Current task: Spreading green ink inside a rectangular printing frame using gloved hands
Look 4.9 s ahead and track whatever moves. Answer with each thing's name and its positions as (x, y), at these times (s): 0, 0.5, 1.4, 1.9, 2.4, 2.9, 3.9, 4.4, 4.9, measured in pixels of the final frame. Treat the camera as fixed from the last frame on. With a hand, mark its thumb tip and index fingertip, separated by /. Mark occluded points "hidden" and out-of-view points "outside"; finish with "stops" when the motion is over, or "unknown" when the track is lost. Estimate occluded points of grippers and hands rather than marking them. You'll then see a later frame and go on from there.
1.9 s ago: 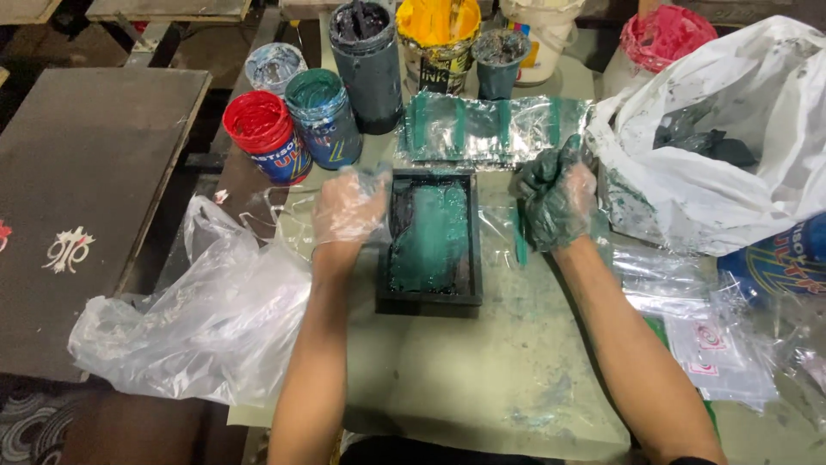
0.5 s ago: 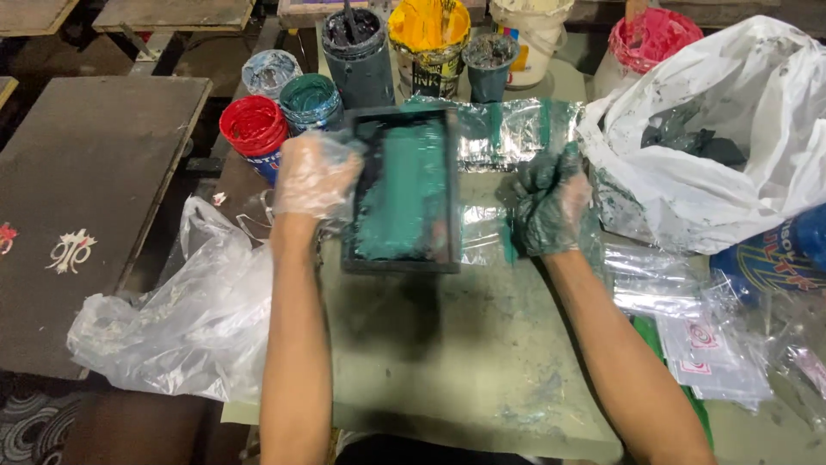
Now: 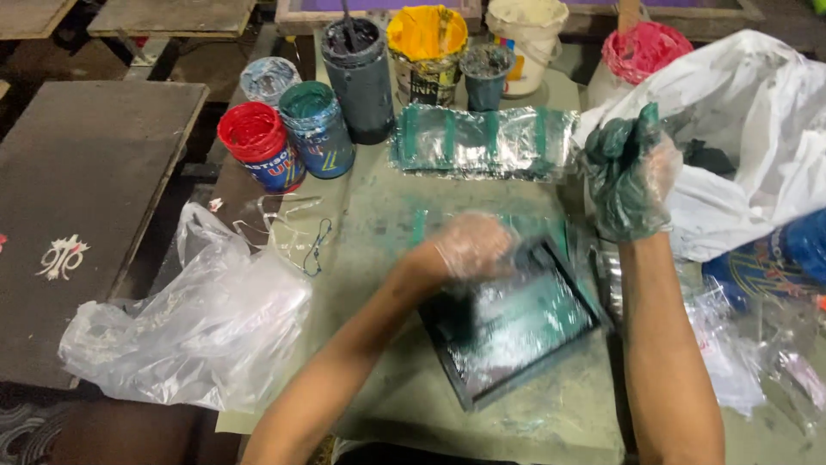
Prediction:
black rectangular printing frame with green ink: (514, 323) (490, 343) stops
plastic strip printed with green stripes: (432, 229) (432, 229) (432, 229) (432, 229) (494, 208) (505, 173) (501, 114) (503, 125) (497, 132)
left hand: (522, 268)/(489, 260) (507, 243)/(496, 242) (491, 79)/(476, 104) (486, 170)/(473, 163) (491, 182)/(504, 167) (479, 203)/(505, 159) (435, 100)/(431, 92) (437, 113)/(435, 99) (422, 107)/(422, 88)
right hand: (646, 106)/(640, 149) (569, 128)/(563, 143) (578, 70)/(556, 93) (570, 200)/(565, 199) (573, 210)/(575, 196) (585, 167)/(592, 136) (582, 122)/(586, 117) (573, 121)/(581, 103) (575, 120)/(582, 96)

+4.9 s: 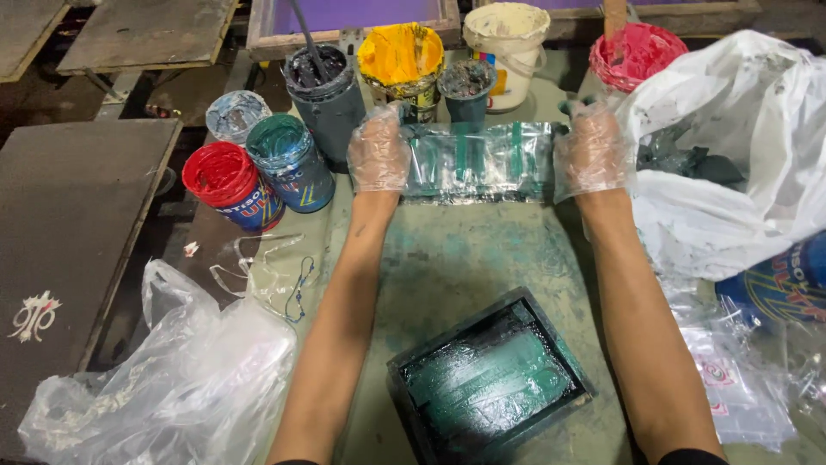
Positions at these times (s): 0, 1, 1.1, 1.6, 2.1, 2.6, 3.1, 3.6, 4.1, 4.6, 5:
left hand: (397, 131)/(395, 111) (380, 112)/(385, 88) (375, 109)/(383, 86) (411, 122)/(396, 120) (441, 182)/(440, 179) (422, 163)/(424, 159) (374, 184)/(357, 186) (393, 164)/(403, 164) (376, 158)/(377, 155) (393, 166)/(403, 162) (377, 155)/(384, 155)
right hand: (561, 133)/(567, 107) (516, 171)/(519, 153) (515, 169)/(520, 149) (511, 173)/(512, 153) (498, 179)/(498, 162) (503, 179)/(504, 165) (499, 182)/(508, 167) (502, 178)/(508, 164) (508, 174)/(512, 154) (507, 188)/(514, 161) (510, 183)/(515, 155)

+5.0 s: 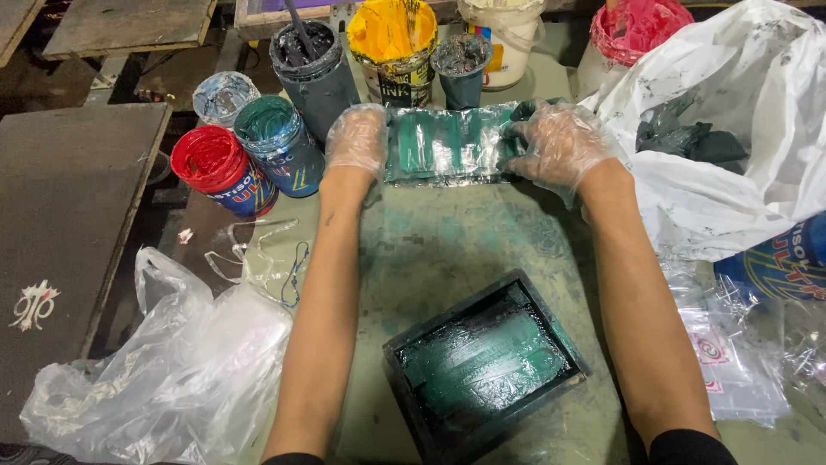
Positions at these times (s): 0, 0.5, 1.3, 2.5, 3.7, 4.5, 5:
clear plastic strip: hidden hidden hidden (661, 291) (476, 214) (443, 234) (447, 235)
left hand: (372, 137)/(380, 136) (373, 84)/(381, 97) (536, 165)/(570, 151) (660, 254)/(648, 223) (435, 178)/(431, 173) (331, 245)/(334, 249) (321, 243)/(324, 246)
right hand: (509, 164)/(515, 135) (595, 73)/(590, 83) (613, 26)/(589, 39) (824, 233)/(805, 216) (543, 243)/(540, 206) (540, 225)/(557, 214) (550, 216)/(568, 209)

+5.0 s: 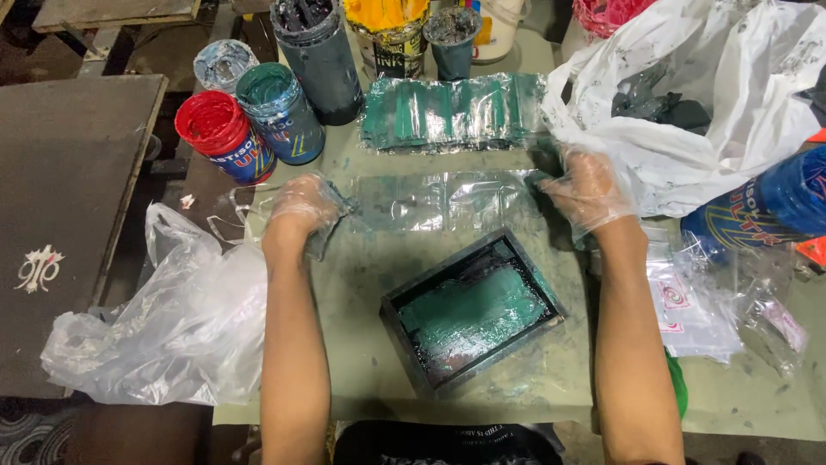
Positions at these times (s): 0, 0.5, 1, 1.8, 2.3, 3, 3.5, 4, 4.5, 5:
black rectangular printing frame with green ink: (472, 311) (472, 311) (472, 311) (491, 306) (530, 123) (448, 197) stops
clear plastic strip: (441, 201) (438, 201) (440, 203) (454, 198) (468, 214) (458, 278) (461, 255) (454, 285) (447, 276) (443, 272)
left hand: (324, 207)/(325, 211) (371, 190)/(377, 168) (367, 187)/(370, 168) (415, 184)/(421, 149) (445, 190)/(442, 201) (482, 241)/(496, 225) (434, 229)/(449, 211) (368, 244)/(368, 243) (364, 247)/(345, 238) (357, 257)/(355, 252)
right hand: (536, 180)/(552, 173) (502, 195)/(503, 176) (512, 181)/(524, 164) (500, 250)/(499, 226) (587, 104)/(614, 117) (481, 156)/(486, 154) (524, 229)/(527, 230) (529, 251)/(536, 250) (543, 250)/(545, 226) (544, 237)/(541, 222)

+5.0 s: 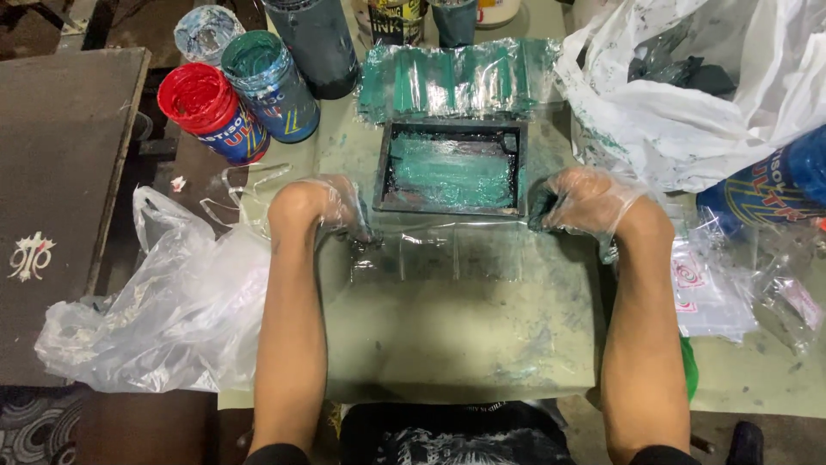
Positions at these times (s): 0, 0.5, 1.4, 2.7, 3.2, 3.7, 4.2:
black rectangular printing frame with green ink: (452, 169) (452, 169) (483, 115) (475, 89) (478, 90) (480, 92) (473, 93)
clear plastic strip: (447, 253) (448, 251) (451, 248) (451, 240) (456, 239) (461, 236) (458, 226)
left hand: (356, 239)/(354, 234) (341, 237)/(330, 228) (394, 182)/(373, 177) (505, 207)/(490, 210) (512, 206)/(512, 196) (533, 190)/(524, 184) (401, 192)/(362, 203)
right hand: (552, 214)/(549, 198) (523, 178)/(545, 174) (557, 108)/(596, 122) (548, 74)/(611, 86) stops

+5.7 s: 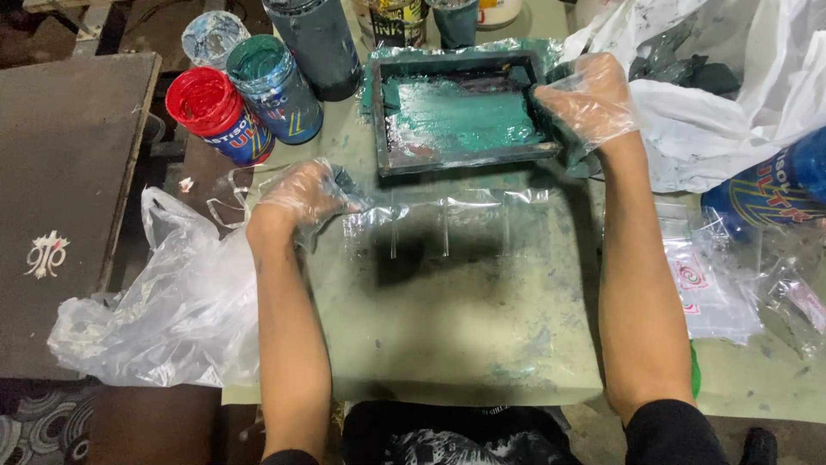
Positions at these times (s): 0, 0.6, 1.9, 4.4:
black rectangular printing frame with green ink: (465, 114) (476, 101) (465, 101) (495, 26)
clear plastic strip: (447, 223) (464, 219) stops
left hand: (358, 212)/(333, 199) (399, 231)/(415, 216) (524, 261)/(523, 192) (417, 72)/(373, 54)
right hand: (534, 91)/(588, 93) (544, 86)/(605, 92) (535, 81)/(587, 93) (570, 51)/(599, 63)

